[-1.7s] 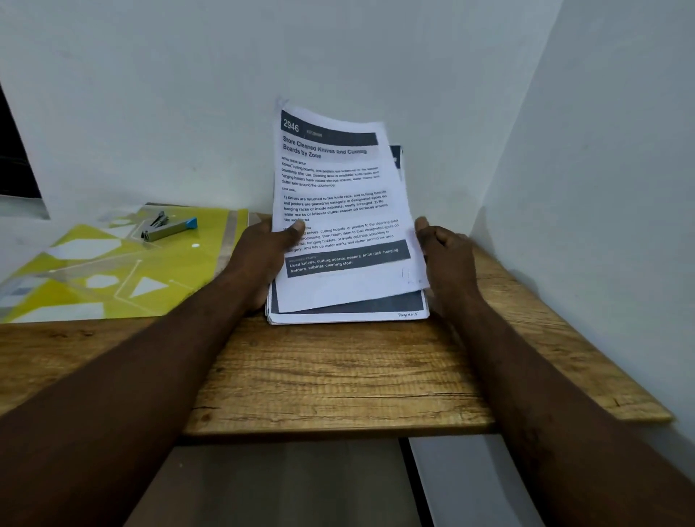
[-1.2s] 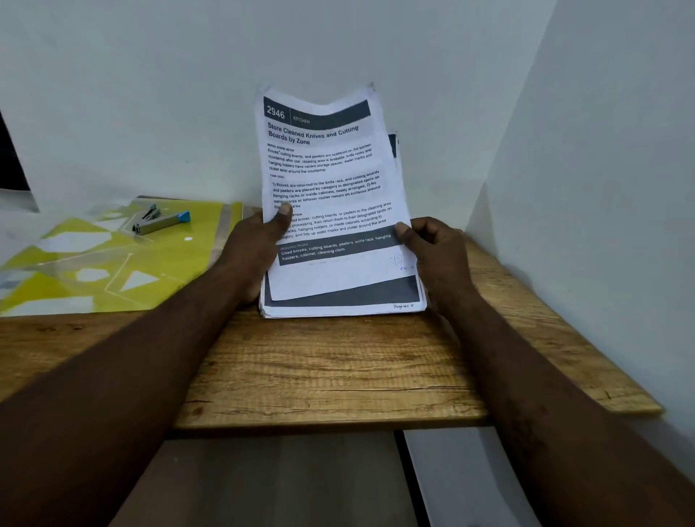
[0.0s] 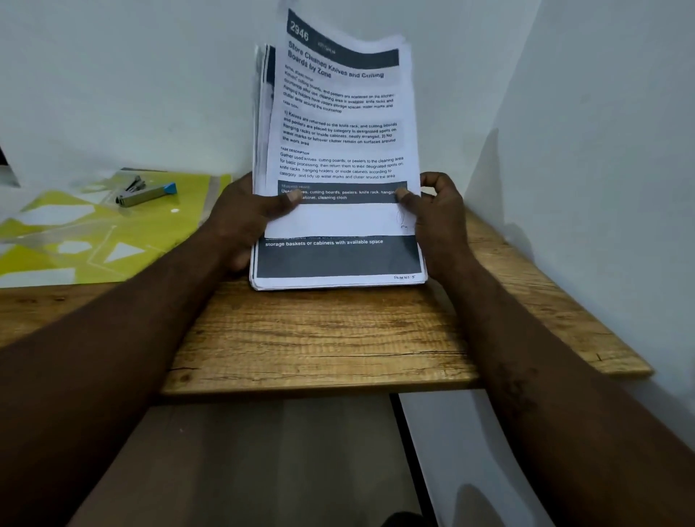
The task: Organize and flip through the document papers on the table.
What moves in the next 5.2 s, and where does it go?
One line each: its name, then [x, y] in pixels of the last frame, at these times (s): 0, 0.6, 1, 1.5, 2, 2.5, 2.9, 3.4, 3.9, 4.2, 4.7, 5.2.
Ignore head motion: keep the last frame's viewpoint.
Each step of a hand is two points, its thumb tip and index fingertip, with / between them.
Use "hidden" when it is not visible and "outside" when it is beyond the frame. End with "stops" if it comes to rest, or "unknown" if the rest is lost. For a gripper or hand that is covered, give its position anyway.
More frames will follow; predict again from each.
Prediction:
stack of printed papers: [337, 185] [330, 229] [316, 169] [324, 168] [327, 156] [335, 172] [333, 161] [333, 151] [329, 180] [327, 161] [335, 155] [330, 161]
printed sheet numbered 2946: [342, 130] [379, 132] [465, 155] [420, 153] [430, 137] hidden hidden hidden hidden hidden hidden hidden
printed sheet numbered 3414: hidden [330, 250] [318, 163] [326, 165] [328, 154] [337, 168] [336, 153] [336, 144] [361, 143] [480, 146] [448, 158] hidden
printed sheet numbered 2747: hidden hidden hidden hidden hidden hidden hidden hidden [269, 122] [329, 161] [337, 155] [333, 160]
left hand: [301, 198]/[296, 179] [307, 206]/[313, 189] [278, 184]/[276, 164] [283, 187]/[286, 174] [284, 184]/[286, 168] [294, 189]/[274, 160] [294, 185]/[298, 185] [288, 179]/[294, 173] [292, 183]/[299, 179] [283, 180]/[288, 178] [286, 177]/[294, 172] [286, 177]/[284, 171]
right hand: [396, 190]/[408, 186] [415, 183]/[423, 187] [484, 200]/[483, 196] [405, 200]/[394, 191] [422, 177]/[399, 182] [382, 204]/[387, 189] [388, 191]/[387, 182] [394, 183]/[404, 178] [421, 175]/[430, 199] [509, 192]/[507, 200] [454, 190]/[453, 188] [421, 165]/[394, 181]

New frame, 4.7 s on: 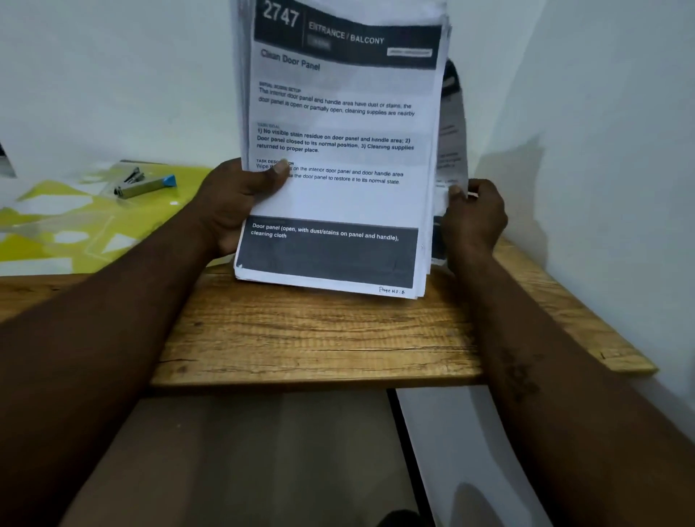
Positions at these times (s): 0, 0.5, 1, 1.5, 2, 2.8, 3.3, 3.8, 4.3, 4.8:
stack of printed papers: [338, 147] [333, 153] [335, 181] [334, 193] [334, 162] [336, 166] [336, 178] [336, 187] [315, 191] [334, 182]
printed sheet numbered 2747: [340, 147] [336, 153] [351, 158] [361, 161] [506, 152] hidden hidden hidden hidden hidden
printed sheet about delivery labels: hidden hidden hidden hidden [347, 155] [345, 157] [345, 151] [354, 155] [424, 162] [517, 280]
printed sheet with circled 1: hidden hidden hidden hidden hidden hidden hidden hidden [318, 185] [340, 178]
left hand: [287, 169]/[295, 164] [287, 169]/[285, 163] [299, 184]/[303, 172] [303, 180]/[307, 176] [285, 170]/[288, 158] [289, 171]/[286, 160] [293, 174]/[278, 143] [296, 170]/[306, 176] [296, 173]/[299, 174] [292, 168]/[296, 169]
right hand: [457, 185]/[456, 183] [425, 158]/[397, 175] [389, 190]/[405, 173] [410, 184]/[415, 191] [515, 200]/[523, 197] [440, 151]/[400, 164] [392, 193]/[397, 173] [400, 197]/[407, 181] [472, 190]/[472, 198] [546, 270]/[559, 261]

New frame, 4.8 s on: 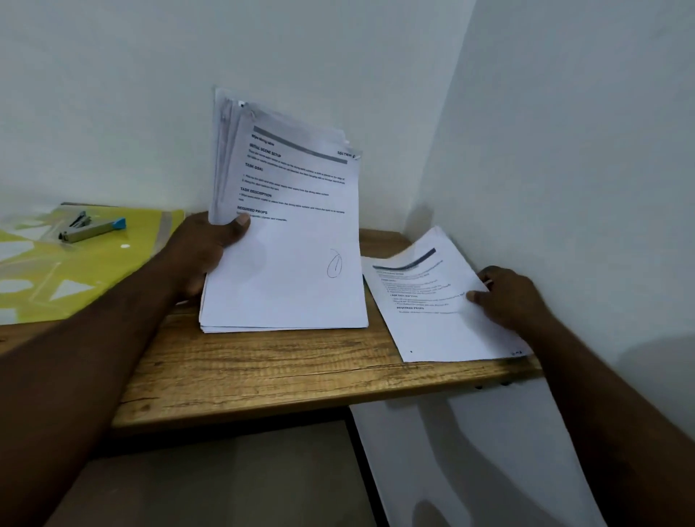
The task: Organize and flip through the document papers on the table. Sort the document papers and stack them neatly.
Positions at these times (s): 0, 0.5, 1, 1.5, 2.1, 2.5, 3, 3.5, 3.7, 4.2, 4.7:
stack of printed papers: [286, 226] [288, 225] [289, 224] [300, 222] [302, 231] [298, 221] [293, 226] [292, 228] [279, 238] [259, 262] [214, 301]
printed sheet about delivery labels: [440, 304] [431, 315] [426, 314] [454, 318] stops
printed sheet with circled 1: [291, 223] [294, 222] [294, 221] [306, 220] [310, 232] [307, 221] [314, 214] [311, 222] [311, 216] [304, 225] [273, 259]
left hand: [248, 215]/[251, 216] [251, 214]/[252, 213] [251, 216]/[253, 215] [258, 216]/[266, 213] [267, 235]/[278, 229] [256, 217]/[261, 218] [248, 220]/[255, 222] [246, 218]/[254, 222] [232, 215]/[244, 222] [214, 238]/[221, 232] [167, 266]/[181, 269]
right hand: [467, 294]/[476, 286] [426, 303]/[435, 280] [407, 320]/[415, 301] [415, 242]/[412, 252] [350, 252]/[366, 236] [350, 232]/[364, 223] [371, 216]/[368, 238] [353, 234]/[367, 234] [364, 227]/[370, 229] [352, 233]/[350, 237] [322, 261]/[327, 255]

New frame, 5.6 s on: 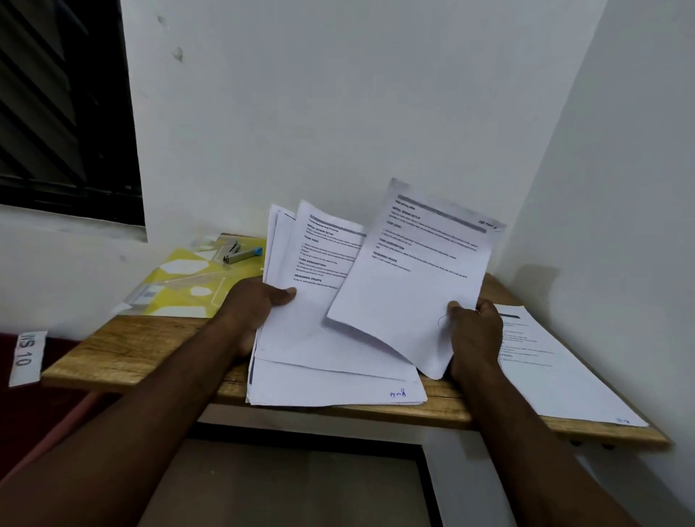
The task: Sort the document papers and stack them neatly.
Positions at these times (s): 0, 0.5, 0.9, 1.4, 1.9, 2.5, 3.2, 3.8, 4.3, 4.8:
stack of printed papers: [315, 321] [310, 260] [333, 253] [343, 271] [361, 279] [364, 281] [340, 300] [323, 234] [364, 267] [364, 277]
printed sheet with circled 1: [418, 274] [449, 276] [450, 250] [446, 257] hidden hidden hidden hidden hidden hidden
printed sheet with circled 2: [315, 293] [314, 238] [338, 232] [356, 255] [378, 259] [383, 258] [418, 244] [459, 256] [454, 252] hidden
printed sheet about office desk tidying: hidden hidden hidden hidden hidden hidden [340, 300] [323, 239] [364, 269] [366, 279]
left hand: [297, 294]/[297, 291] [263, 259]/[270, 244] [287, 245]/[298, 233] [301, 260]/[305, 253] [327, 263]/[325, 252] [328, 266]/[328, 249] [323, 270]/[328, 268] [286, 230]/[287, 223] [327, 254]/[321, 249] [328, 264]/[330, 252]
right hand: [451, 303]/[455, 298] [461, 301]/[468, 300] [438, 295]/[441, 288] [435, 283]/[423, 278] [411, 303]/[414, 286] [415, 297]/[424, 280] [449, 289]/[453, 284] [455, 290]/[447, 294] [449, 282]/[421, 281] [417, 306]/[416, 290]

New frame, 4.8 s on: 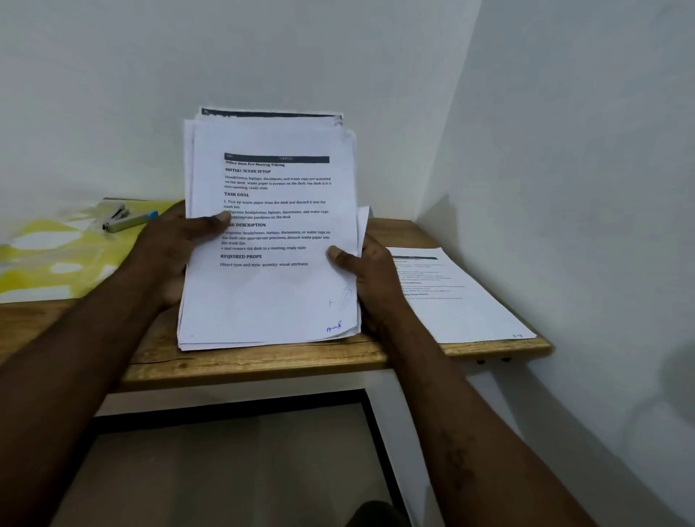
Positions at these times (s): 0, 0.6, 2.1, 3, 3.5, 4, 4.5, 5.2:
stack of printed papers: [271, 230] [271, 182] [294, 183] [244, 253] [255, 184] [270, 211] [275, 218] [243, 212]
printed sheet about office desk tidying: [274, 233] [273, 188] [294, 183] [330, 187] [415, 199] hidden hidden hidden
printed sheet about eggs: hidden hidden hidden [244, 253] [255, 186] [270, 214] [288, 209] [343, 192]
left hand: [226, 219]/[231, 206] [224, 195]/[228, 162] [256, 232]/[258, 217] [223, 227]/[234, 223] [196, 197]/[213, 191] [219, 225]/[229, 214] [231, 220]/[239, 215] [228, 220]/[232, 216]
right hand: [332, 256]/[331, 240] [326, 227]/[343, 204] [321, 233]/[337, 214] [372, 225]/[369, 225] [415, 241]/[433, 229] [346, 226]/[333, 225] [333, 240]/[354, 229] [412, 214]/[410, 243]

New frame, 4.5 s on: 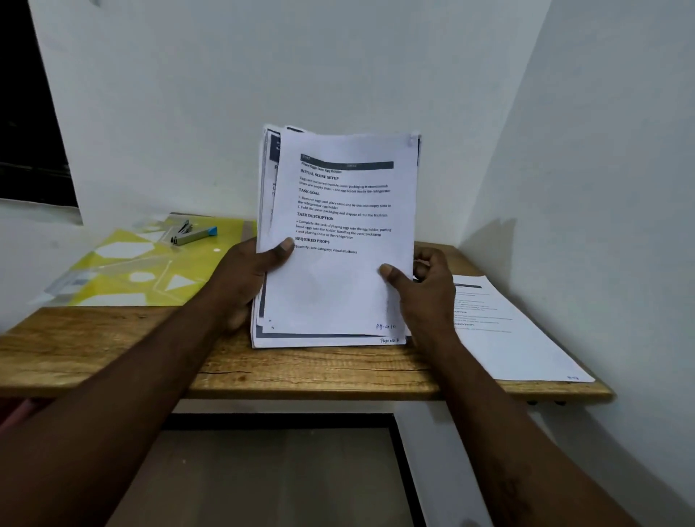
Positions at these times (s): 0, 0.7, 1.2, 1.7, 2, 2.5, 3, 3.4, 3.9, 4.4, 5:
stack of printed papers: [329, 241] [301, 235] [353, 220] [339, 219] [350, 228] [352, 232] [363, 229] stops
printed sheet about eggs: [342, 234] [395, 219] [495, 279] [493, 316] [492, 321] [488, 322] [478, 325] [489, 326] [491, 327] [489, 326] [480, 325]
left hand: [291, 243]/[297, 237] [287, 242]/[291, 238] [308, 231]/[309, 231] [298, 233]/[297, 226] [307, 238]/[308, 234] [309, 243]/[308, 233] [319, 243]/[320, 238] stops
right hand: [382, 265]/[404, 256] [463, 243]/[460, 273] [547, 279]/[553, 277] [540, 307]/[551, 291] [535, 315]/[545, 304] [530, 316]/[546, 305] [472, 321]/[485, 305] [468, 323]/[467, 325] [464, 323]/[471, 344] [469, 323]/[477, 335] [482, 349]/[488, 334]

